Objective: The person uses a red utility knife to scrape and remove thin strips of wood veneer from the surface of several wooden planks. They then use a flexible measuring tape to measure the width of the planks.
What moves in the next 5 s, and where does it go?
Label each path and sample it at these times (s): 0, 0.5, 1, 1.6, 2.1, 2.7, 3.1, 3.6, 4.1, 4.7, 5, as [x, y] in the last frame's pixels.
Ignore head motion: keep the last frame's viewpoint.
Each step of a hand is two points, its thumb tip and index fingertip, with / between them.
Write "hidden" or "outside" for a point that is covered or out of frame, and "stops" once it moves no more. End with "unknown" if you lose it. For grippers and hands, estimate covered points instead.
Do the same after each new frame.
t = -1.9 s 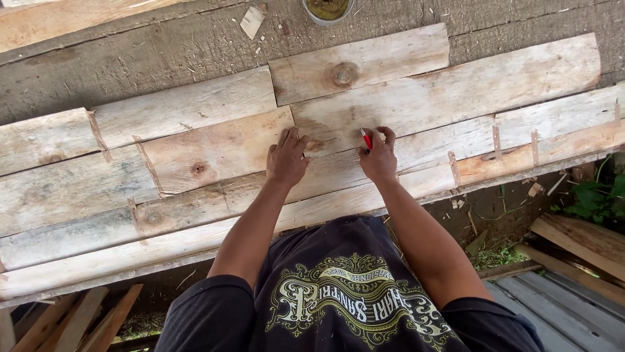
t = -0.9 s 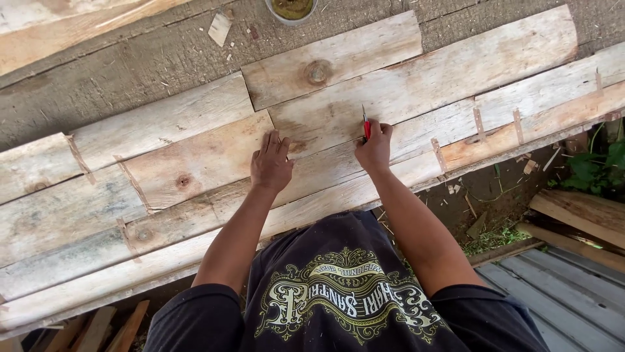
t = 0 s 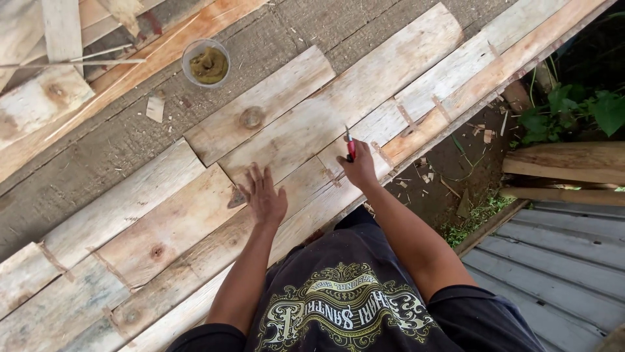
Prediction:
red utility knife: [351, 148] [433, 90] [426, 77] [421, 73] [415, 75] [409, 82] [320, 133] [284, 142] [277, 146] [274, 149] [273, 151]
left hand: [283, 191]/[267, 169] [358, 148]/[339, 122] [373, 134]/[350, 112] [370, 135]/[349, 112] [368, 135]/[347, 111] [354, 141]/[336, 126] [269, 180]/[248, 166] [248, 194]/[224, 174] [251, 200]/[226, 174] [252, 207]/[238, 179] [254, 211]/[238, 180]
right hand: [337, 160]/[346, 139] [414, 106]/[430, 86] [419, 98]/[426, 72] [419, 92]/[411, 65] [415, 94]/[408, 67] [404, 98]/[401, 68] [323, 145]/[315, 115] [289, 154]/[287, 125] [284, 159]/[282, 130] [280, 160]/[278, 132] [278, 161]/[277, 133]

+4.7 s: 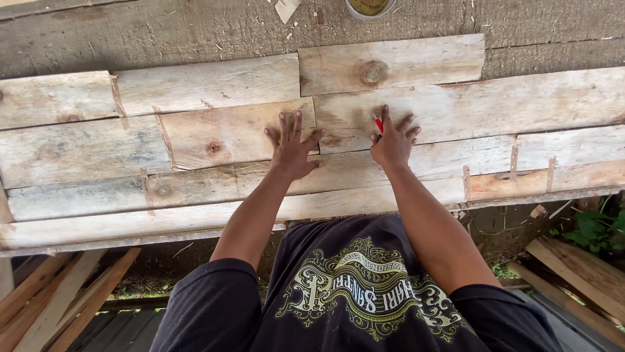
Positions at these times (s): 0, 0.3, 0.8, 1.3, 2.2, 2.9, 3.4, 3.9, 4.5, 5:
red utility knife: [379, 124] [376, 124] [371, 128] [385, 121] [287, 156] [309, 158] [303, 159] stops
left hand: [320, 163]/[324, 130] [320, 168]/[322, 131] [332, 169]/[321, 132] [331, 169]/[310, 137] [241, 186]/[232, 156] [307, 183]/[313, 169] [414, 201]/[392, 201] [443, 168]/[441, 167] [475, 69]/[475, 69] outside
right hand: [372, 135]/[388, 107] [370, 135]/[386, 107] [365, 141]/[379, 113] [374, 136]/[390, 111] [283, 171]/[291, 151] [341, 183]/[347, 169] [449, 203]/[443, 213] [473, 179]/[484, 171] [500, 85]/[504, 74] outside

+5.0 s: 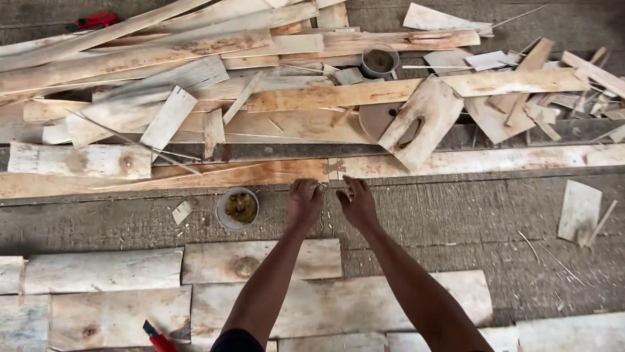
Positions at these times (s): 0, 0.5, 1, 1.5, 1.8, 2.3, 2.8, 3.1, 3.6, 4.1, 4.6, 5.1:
brown paper tape roll: [391, 115] [390, 117] [407, 115] [414, 125] [420, 131] [417, 159] [434, 178] [433, 179] [434, 179] [434, 177] [440, 175] [432, 178]
strip of brown paper tape: hidden hidden [362, 125] [371, 203] [398, 243] [405, 295] [394, 291] [409, 287] [436, 267] [434, 267] [437, 272] [453, 251]
left hand: [318, 188]/[316, 184] [346, 127]/[340, 114] [350, 146]/[351, 147] [368, 260]/[368, 262] [399, 320]/[394, 317] [386, 233]/[376, 232] [396, 223]/[389, 217] [385, 212]/[384, 213] [393, 200]/[392, 203] [388, 198]/[391, 200] [388, 194]/[390, 194] [409, 186]/[397, 186]
right hand: [339, 193]/[344, 178] [349, 141]/[353, 125] [366, 138]/[376, 125] [376, 146]/[387, 138] [388, 165]/[393, 157] [389, 234]/[393, 230] [385, 289]/[391, 285] [402, 224]/[402, 216] [399, 199]/[392, 198] [393, 195]/[390, 195] [407, 185]/[404, 175] [451, 197]/[461, 195]

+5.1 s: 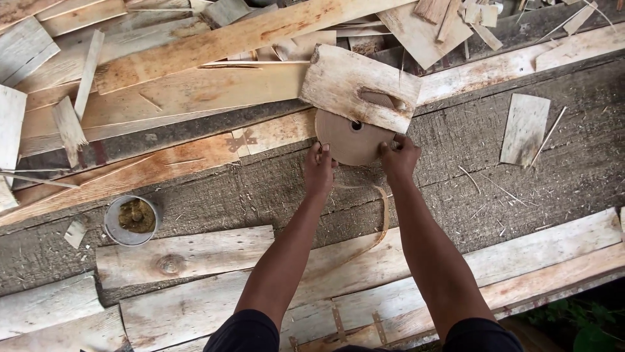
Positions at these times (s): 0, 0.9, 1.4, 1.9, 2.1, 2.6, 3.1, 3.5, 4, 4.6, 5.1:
brown paper tape roll: [356, 127] [357, 111] [295, 51] [283, 59] [283, 59] hidden hidden hidden hidden hidden hidden
veneer offcut with oblong hole: [360, 88] [364, 66] [319, 15] [306, 28] [306, 28] hidden hidden hidden hidden hidden hidden
strip of brown paper tape: [384, 210] [388, 228] [332, 214] [340, 233] [335, 255] [319, 319] [298, 298] [301, 282] [291, 265] [289, 259] [287, 256]
left hand: [325, 148]/[318, 146] [322, 139]/[323, 136] [260, 81]/[263, 79] [255, 141]/[264, 133] [258, 190]/[269, 178] [221, 313]/[228, 288] [165, 330]/[171, 316] [63, 312]/[83, 299] [33, 284]/[82, 268] [24, 295]/[77, 278] [43, 291]/[81, 285]
right hand: [381, 145]/[393, 139] [394, 120]/[398, 113] [338, 70]/[343, 58] [327, 118]/[327, 105] [304, 215]/[304, 193] [303, 320]/[301, 317] [296, 304]/[293, 297] [275, 263]/[282, 254] [274, 244]/[279, 241] [270, 235]/[278, 229] [267, 234]/[279, 225]

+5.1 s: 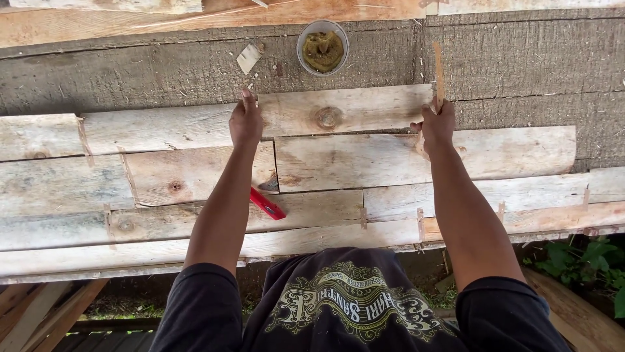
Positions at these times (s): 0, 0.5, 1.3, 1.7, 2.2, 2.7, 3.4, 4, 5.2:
strip of brown paper tape: [437, 132] [435, 168] [423, 168] [420, 170] [416, 172] [412, 174] [418, 190] [415, 199] [413, 202]
left hand: [247, 91]/[258, 106] [323, 171]/[311, 141] [297, 172]/[306, 148] [286, 168]/[285, 147] [292, 181]/[284, 150] [290, 182]/[286, 148] [302, 184]/[301, 156] [309, 185]/[304, 159] [277, 182]/[293, 161]
right hand: [427, 105]/[436, 101] [375, 146]/[376, 129] [368, 155]/[370, 137] [366, 155]/[368, 136] [358, 155]/[367, 137] [350, 156]/[362, 137] [368, 167]/[383, 151] [360, 174]/[381, 157] [360, 176]/[379, 160]

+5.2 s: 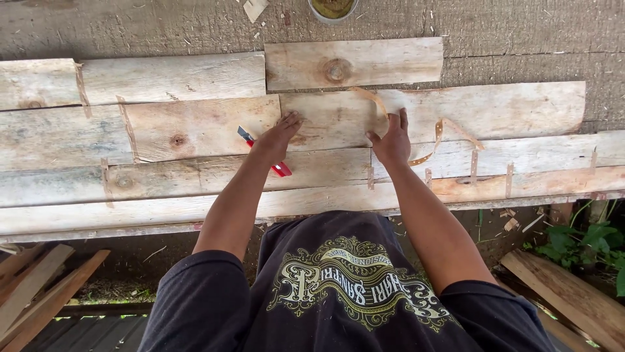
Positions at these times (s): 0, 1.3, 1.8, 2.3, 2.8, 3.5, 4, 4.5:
red utility knife: [265, 153] [265, 153] [265, 153] [265, 153] [265, 153] [265, 153] [261, 151] [180, 145]
strip of brown paper tape: [422, 160] [422, 160] [416, 149] [351, 187] [322, 233] [275, 228] [261, 213] [217, 196]
left hand: [282, 146]/[300, 123] [288, 147]/[298, 122] [302, 141]/[303, 126] [338, 171]/[341, 176] [293, 193]/[297, 191] [244, 167]/[249, 160] [244, 165]/[249, 153] [188, 160]/[192, 154]
right hand: [368, 135]/[387, 119] [374, 133]/[391, 117] [398, 128]/[387, 127] [344, 178]/[334, 178] [318, 232]/[311, 233] [278, 183]/[273, 183] [270, 164]/[271, 161] [220, 164]/[218, 165]

